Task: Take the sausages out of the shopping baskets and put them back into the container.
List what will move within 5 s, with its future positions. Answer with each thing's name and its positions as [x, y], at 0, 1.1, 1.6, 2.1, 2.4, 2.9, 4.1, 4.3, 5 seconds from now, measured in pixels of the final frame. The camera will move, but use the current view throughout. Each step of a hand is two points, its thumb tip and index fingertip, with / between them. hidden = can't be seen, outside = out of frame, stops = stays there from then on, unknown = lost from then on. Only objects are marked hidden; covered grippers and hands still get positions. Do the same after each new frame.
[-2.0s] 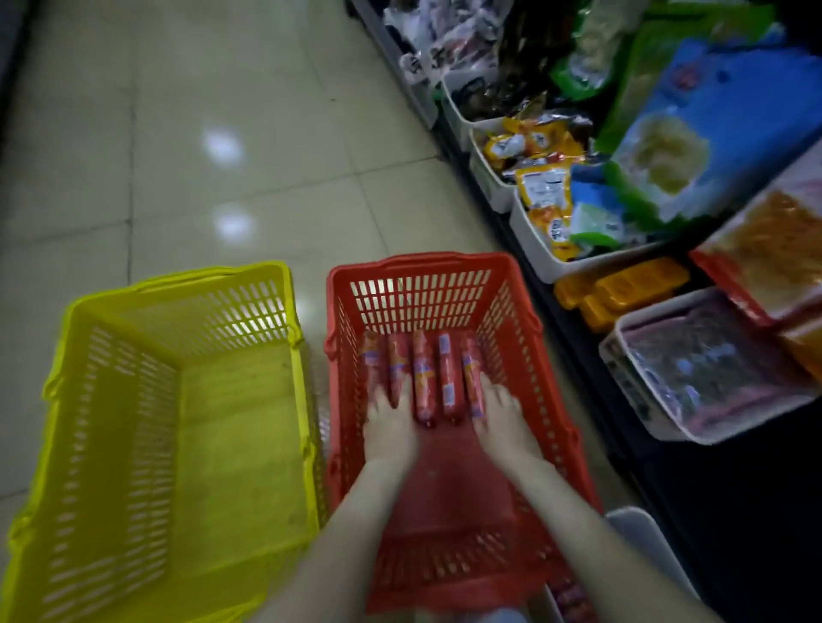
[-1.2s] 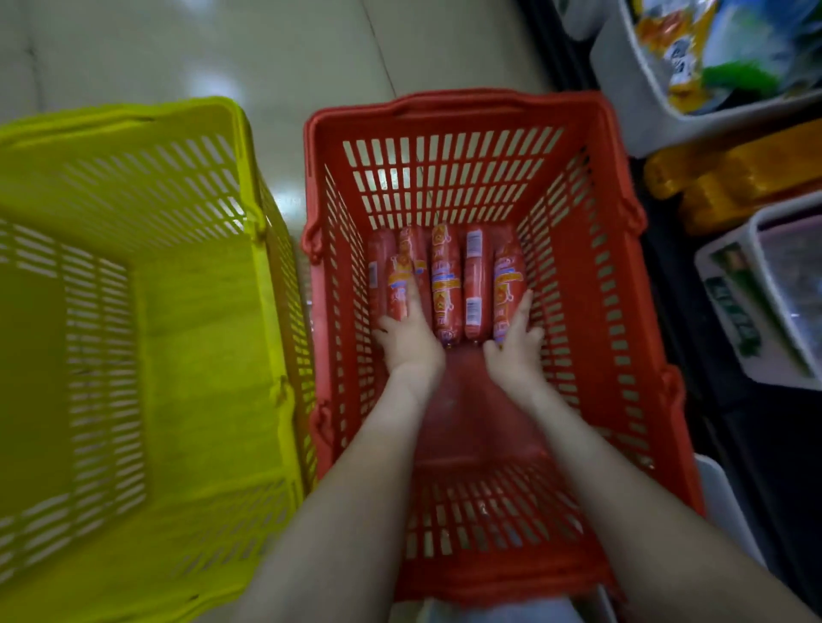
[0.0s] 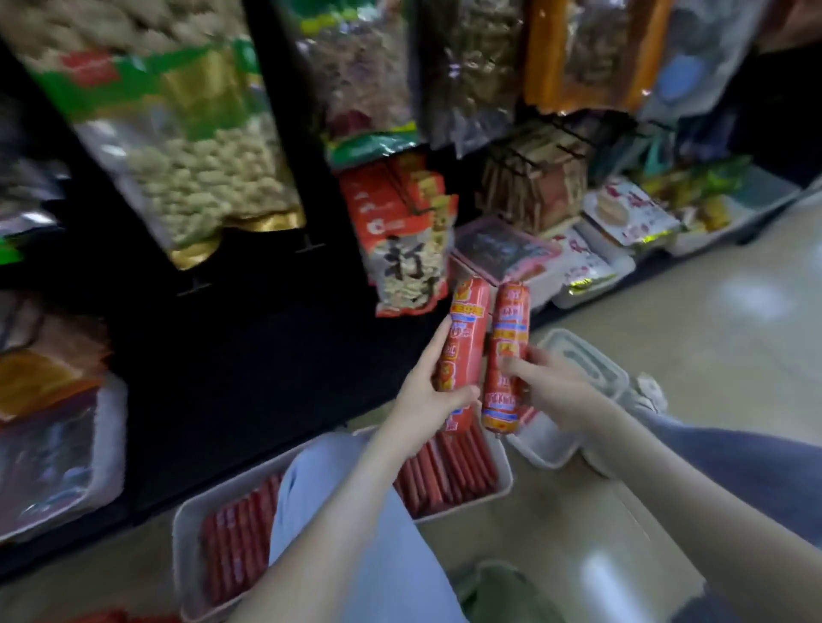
thick red sausage: [462, 351] [529, 403] stops
thick red sausage: [507, 356] [555, 408] [548, 415] stops
thick red sausage: outside outside outside outside outside outside outside outside [515, 357]
thick red sausage: outside outside outside outside outside outside outside outside [572, 392]
left hand: [476, 392]/[455, 318] [551, 433]/[546, 400] [543, 417]/[549, 389] [461, 340]/[456, 315] [191, 402]/[190, 371] outside outside outside [510, 411]/[522, 349]
right hand: [492, 362]/[491, 357] [556, 395]/[583, 390] [552, 421]/[570, 403] [471, 326]/[469, 311] [230, 377]/[216, 354] outside outside outside [548, 405]/[559, 363]

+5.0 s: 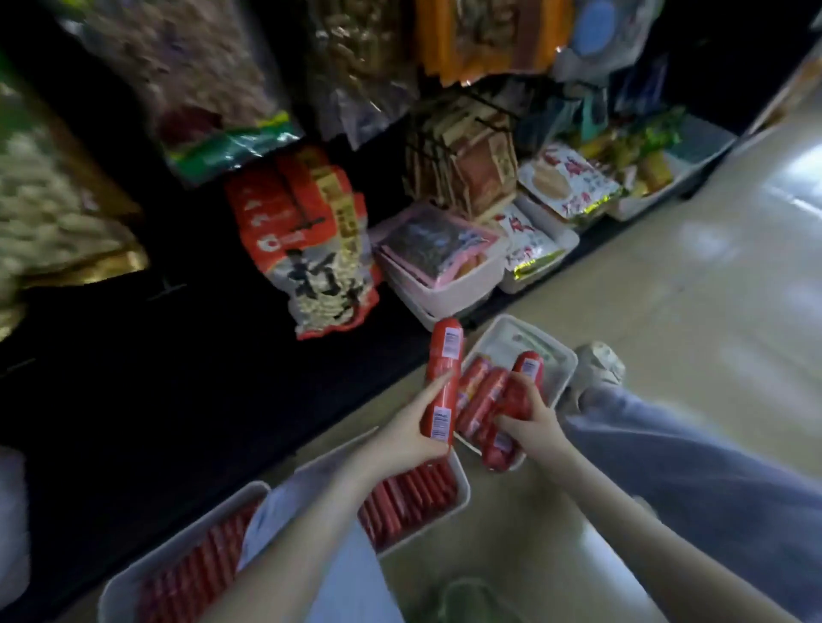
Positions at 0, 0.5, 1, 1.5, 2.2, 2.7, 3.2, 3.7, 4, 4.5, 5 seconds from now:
thick red sausage: [442, 385] [498, 391] [508, 402] stops
thick red sausage: outside outside outside outside outside outside outside outside outside [352, 404] [443, 400]
thick red sausage: outside outside outside outside outside outside outside outside outside [393, 398] [504, 398]
left hand: [444, 446]/[453, 370] [481, 422]/[503, 398] [443, 403]/[435, 367] outside outside outside outside outside outside [379, 441]/[322, 347] [449, 424]/[446, 350]
right hand: [490, 425]/[500, 373] [501, 427]/[512, 409] [458, 399]/[469, 374] outside outside outside outside outside outside [367, 427]/[384, 333] [486, 404]/[502, 362]

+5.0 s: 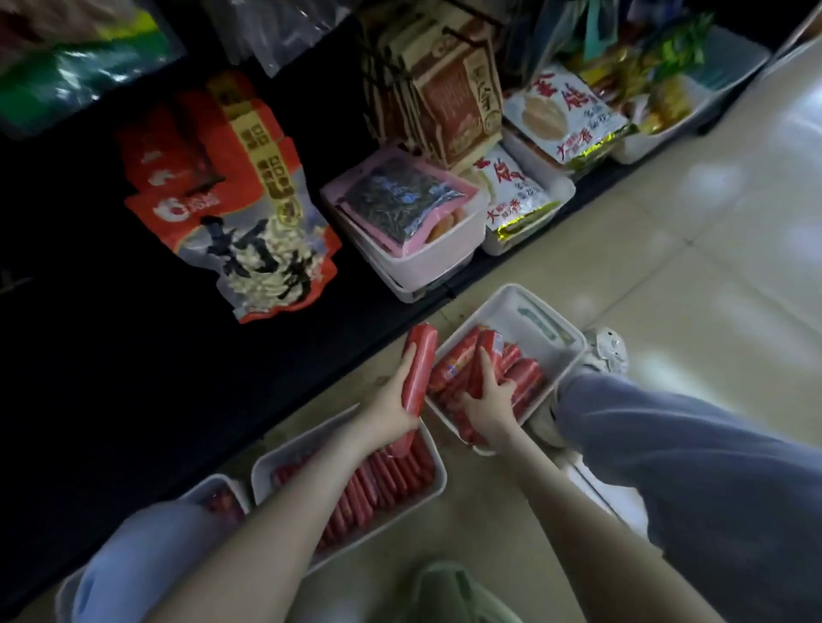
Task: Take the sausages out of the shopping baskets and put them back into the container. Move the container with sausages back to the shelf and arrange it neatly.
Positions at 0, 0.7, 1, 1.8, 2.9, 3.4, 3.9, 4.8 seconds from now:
thick red sausage: [411, 389] [462, 348] [456, 356] stops
thick red sausage: [483, 382] [477, 364] stops
white tray of thin red sausages: [349, 486] [349, 486] [349, 486] [349, 486] [348, 489] [370, 474] [353, 482] [264, 455]
left hand: [417, 419]/[412, 333] [471, 373]/[468, 343] [473, 378]/[469, 343] [372, 466]/[360, 419] [370, 520]/[304, 514] [378, 499]/[304, 488] [353, 489]/[321, 478] [236, 487]/[208, 465]
right hand: [461, 391]/[481, 342] [519, 393]/[552, 365] [512, 398]/[540, 364] [408, 441]/[410, 396] [371, 484]/[343, 427] [408, 479]/[411, 412] [387, 463]/[381, 435] [310, 427]/[304, 421]

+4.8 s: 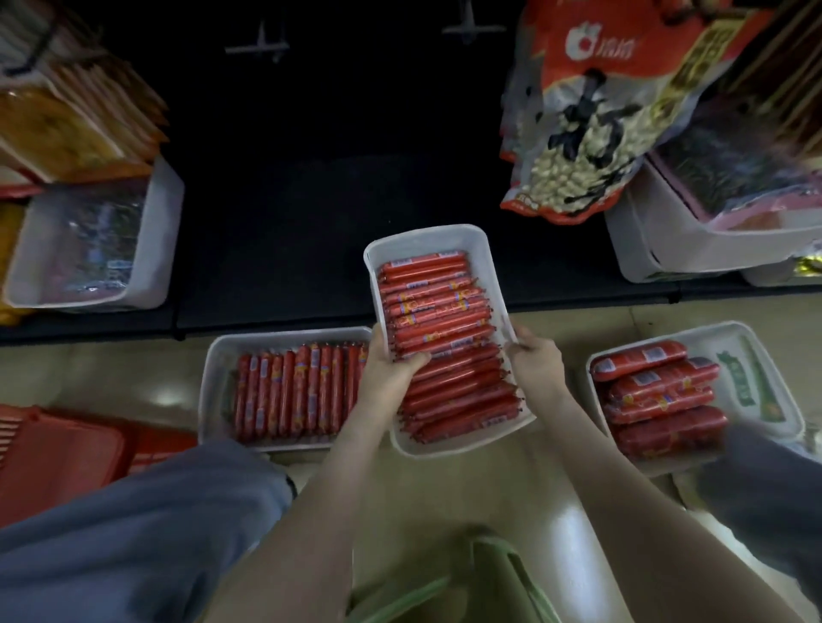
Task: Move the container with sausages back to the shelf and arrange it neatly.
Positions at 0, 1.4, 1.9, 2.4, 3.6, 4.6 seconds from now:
white tray of thick sausages: [690, 397] [690, 397] [691, 402] [628, 395] [557, 436] [262, 233]
white tray of thin red sausages: [448, 340] [485, 224] stops
left hand: [437, 353]/[413, 319] [582, 354]/[588, 293] [613, 425]/[639, 362] [578, 447]/[574, 372] [554, 484]/[501, 442] [228, 218]/[199, 211]
right hand: [506, 342]/[496, 333] [616, 363]/[684, 334] [604, 440]/[704, 426] [625, 453]/[664, 438] [589, 477]/[635, 427] [278, 234]/[279, 202]

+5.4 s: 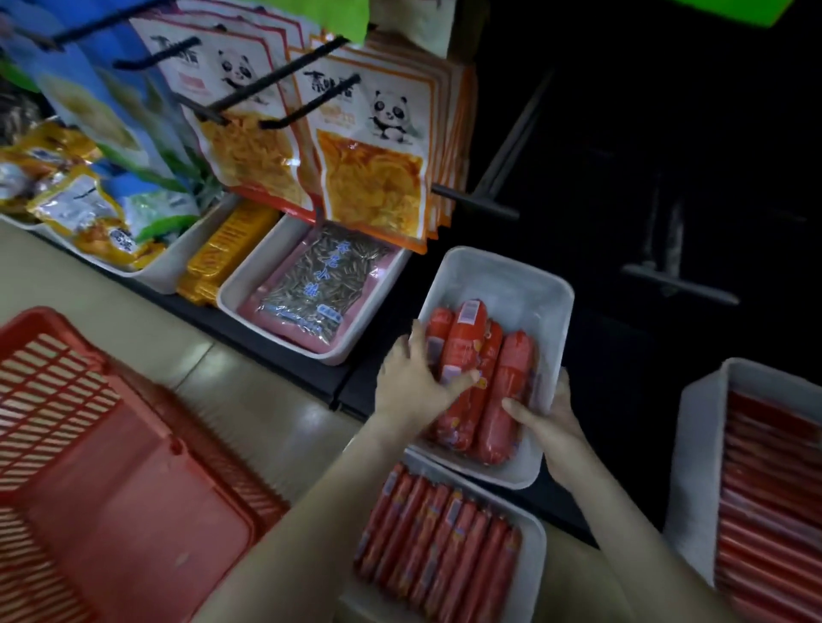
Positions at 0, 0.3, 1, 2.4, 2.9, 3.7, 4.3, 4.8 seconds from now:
white tray of thick sausages: [485, 366] [478, 361] [459, 334] stops
white tray of thin red sausages: [764, 495] [764, 495] [764, 495] [764, 495] [764, 495] [764, 495] [764, 495] [804, 513]
white tray of thin labelled sausages: [434, 546] [434, 546] [434, 546] outside outside [616, 537] [636, 454] [645, 431]
left hand: [481, 372]/[417, 322] [439, 454]/[449, 379] outside/[412, 584] outside outside/[562, 571] outside/[583, 581] [549, 517]/[576, 458] [653, 554]/[682, 524]
right hand: [499, 402]/[536, 358] [473, 448]/[525, 393] [496, 593]/[509, 529] outside outside/[673, 615] [657, 587]/[681, 548] [638, 575]/[645, 494] [696, 573]/[714, 519]

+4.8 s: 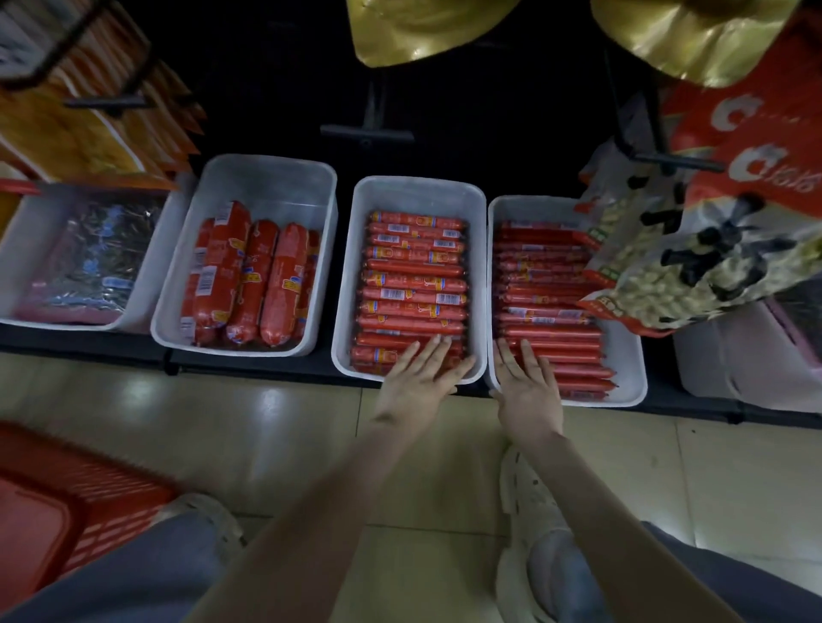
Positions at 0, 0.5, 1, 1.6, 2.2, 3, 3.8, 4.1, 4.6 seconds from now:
left hand: [452, 376]/[472, 345] [444, 394]/[450, 389] [304, 349]/[293, 340] [316, 327]/[325, 296] [340, 325]/[324, 306] [427, 356]/[411, 302] [414, 370]/[442, 339] [423, 367]/[440, 331] [383, 373]/[387, 308]
right hand: [493, 377]/[498, 332] [486, 374]/[499, 320] [324, 370]/[350, 301] [345, 357]/[343, 304] [460, 355]/[502, 319] [463, 358]/[489, 310] [499, 367]/[500, 318] [506, 368]/[522, 315] [485, 373]/[495, 295]

